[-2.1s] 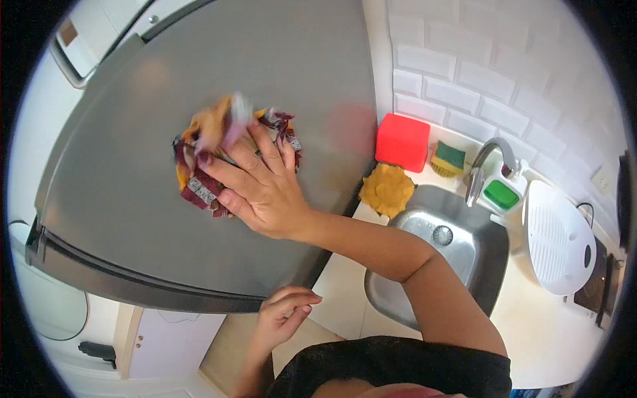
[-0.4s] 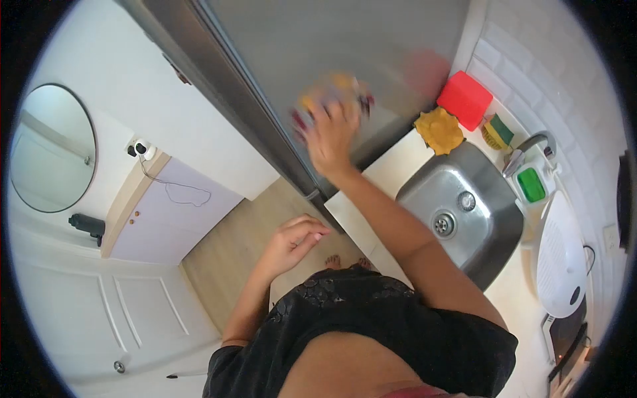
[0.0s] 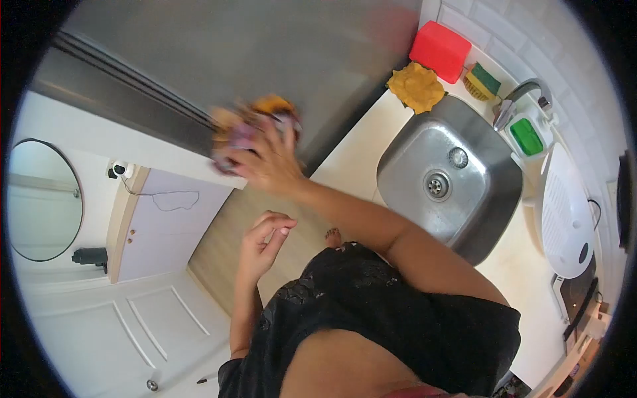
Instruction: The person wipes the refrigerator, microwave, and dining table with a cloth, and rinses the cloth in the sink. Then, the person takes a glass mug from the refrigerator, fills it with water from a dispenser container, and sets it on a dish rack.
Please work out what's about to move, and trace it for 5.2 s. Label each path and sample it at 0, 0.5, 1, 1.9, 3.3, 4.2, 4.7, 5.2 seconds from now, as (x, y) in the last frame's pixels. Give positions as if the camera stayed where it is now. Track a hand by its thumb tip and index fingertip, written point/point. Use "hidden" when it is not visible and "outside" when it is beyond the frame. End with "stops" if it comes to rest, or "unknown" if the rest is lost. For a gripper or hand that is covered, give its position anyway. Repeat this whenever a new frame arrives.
multicolored patchwork cloth: (254, 131) (388, 58) (411, 26) hidden hidden hidden hidden hidden
left hand: (288, 228)/(294, 223) (300, 208)/(305, 205) (314, 191)/(319, 188) (322, 164)/(329, 157) (342, 132)/(351, 132) (352, 153)/(358, 155) (334, 177)/(340, 177) (311, 180)/(318, 177)
right hand: (232, 170)/(223, 151) (390, 46)/(400, 43) (416, 8)/(410, 7) unknown

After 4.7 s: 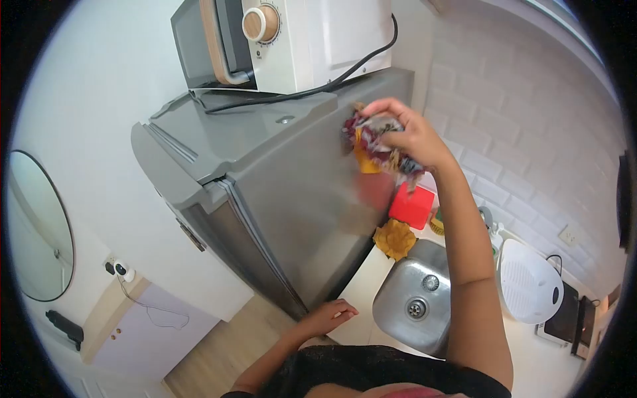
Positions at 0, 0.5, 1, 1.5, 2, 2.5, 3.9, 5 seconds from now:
multicolored patchwork cloth: (378, 144) outside (387, 4) (309, 9) (334, 4) (398, 75) (367, 119) (373, 279)
left hand: (353, 316)/(355, 316) (335, 320)/(338, 317) (333, 319)/(337, 316) (333, 322)/(339, 318) (333, 319)/(338, 315) (334, 318)/(339, 315) (332, 323)/(336, 319) (318, 372)/(322, 369)
right hand: (384, 136)/(369, 115) (322, 1)/outside outside (336, 21)/(298, 2) outside (406, 58)/(402, 38) (372, 101)/(344, 94) (380, 267)/(364, 263)

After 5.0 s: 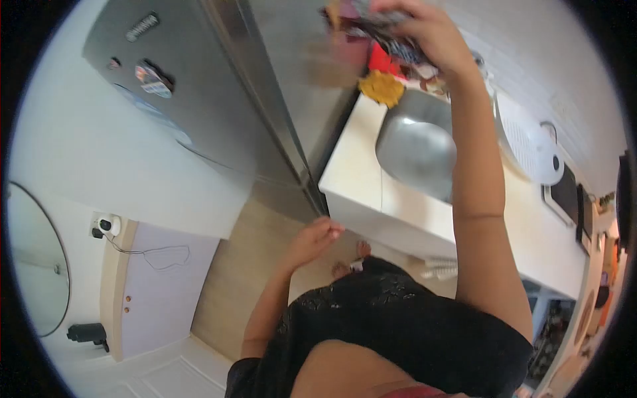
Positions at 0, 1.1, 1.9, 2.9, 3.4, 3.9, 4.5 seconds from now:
multicolored patchwork cloth: (383, 38) (368, 130) (352, 153) (450, 160) (360, 147) (427, 141) (434, 121)
left hand: (338, 234)/(341, 230) (401, 189)/(402, 191) (364, 132)/(365, 132) (352, 139)/(354, 139) (351, 129)/(354, 130) (382, 130)/(382, 130) (432, 120)/(430, 120)
right hand: (388, 22)/(368, 18) (364, 134)/(358, 130) (351, 171)/(339, 164) (451, 168)/(451, 165) (369, 163)/(359, 155) (426, 133)/(424, 130) (454, 87)/(448, 87)

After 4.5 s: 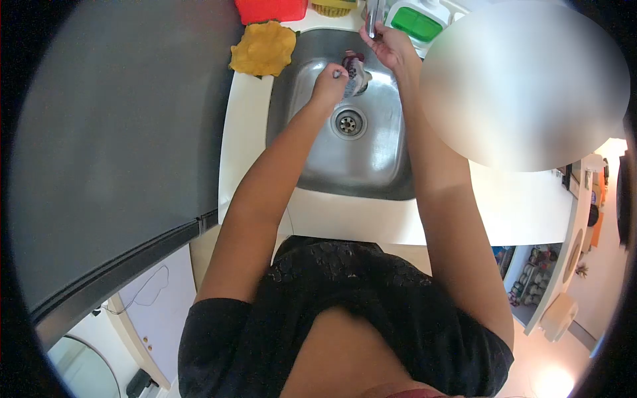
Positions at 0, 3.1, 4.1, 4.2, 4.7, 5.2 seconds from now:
multicolored patchwork cloth: (353, 75) (320, 70) (358, 82) (357, 82) (365, 106) (363, 137)
left hand: (349, 74)/(347, 73) (332, 49)/(338, 47) (368, 78)/(361, 66) (365, 79)/(356, 66) (384, 96)/(372, 91) (391, 115)/(377, 107)
right hand: (378, 16)/(369, 17) (366, 123)/(352, 123) (370, 39)/(379, 55) (374, 53)/(373, 72) (405, 99)/(350, 101) (366, 135)/(345, 131)

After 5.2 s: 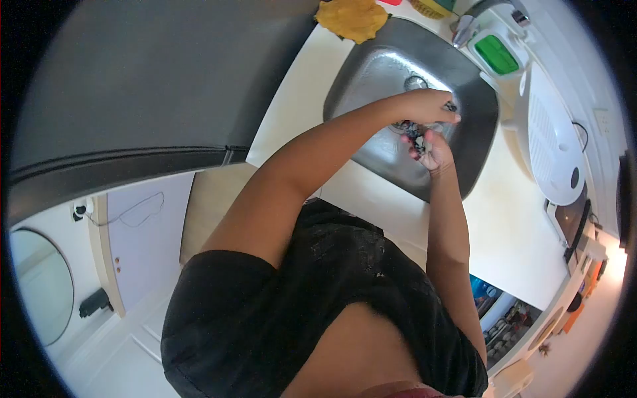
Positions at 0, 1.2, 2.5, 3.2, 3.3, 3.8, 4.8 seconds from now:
multicolored patchwork cloth: (423, 129) (431, 102) (426, 140) (452, 295) (446, 319) (417, 368) (502, 352)
left hand: (456, 120)/(443, 109) (462, 106)/(447, 111) (438, 120)/(444, 108) (449, 230)/(456, 223) (461, 309)/(466, 304) outside (522, 388)/(525, 390)
right hand: (429, 128)/(407, 117) (399, 115)/(404, 107) (441, 141)/(438, 120) (466, 302)/(472, 295) (455, 324)/(463, 320) (420, 370)/(420, 369) (501, 354)/(502, 352)

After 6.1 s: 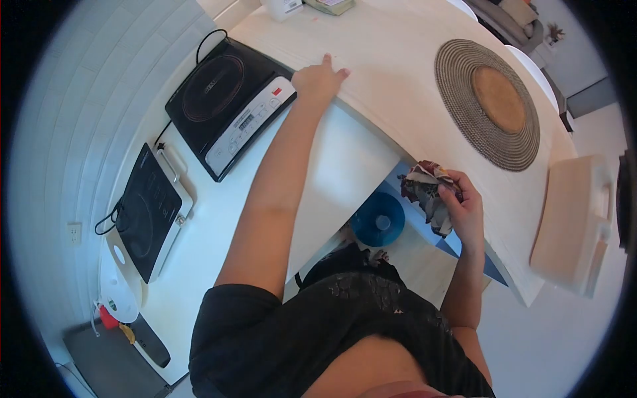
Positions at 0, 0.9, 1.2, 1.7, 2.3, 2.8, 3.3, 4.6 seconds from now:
multicolored patchwork cloth: (430, 194) (427, 151) (411, 143) (421, 152) (416, 128) (389, 84) (316, 34) (293, 49)
white plastic bottle with label: (284, 7) (284, 7) (284, 7) (284, 7) (284, 7) outside outside (232, 5)
left hand: (348, 71)/(326, 51) (243, 26)/(275, 13) (296, 11)/(292, 7) (297, 2)/(310, 1) outside outside outside outside
right hand: (441, 187)/(441, 175) (441, 139)/(440, 127) (424, 133)/(424, 123) (436, 147)/(436, 137) (431, 107)/(436, 93) (369, 89)/(375, 64) (297, 41)/(295, 24) (285, 58)/(271, 52)

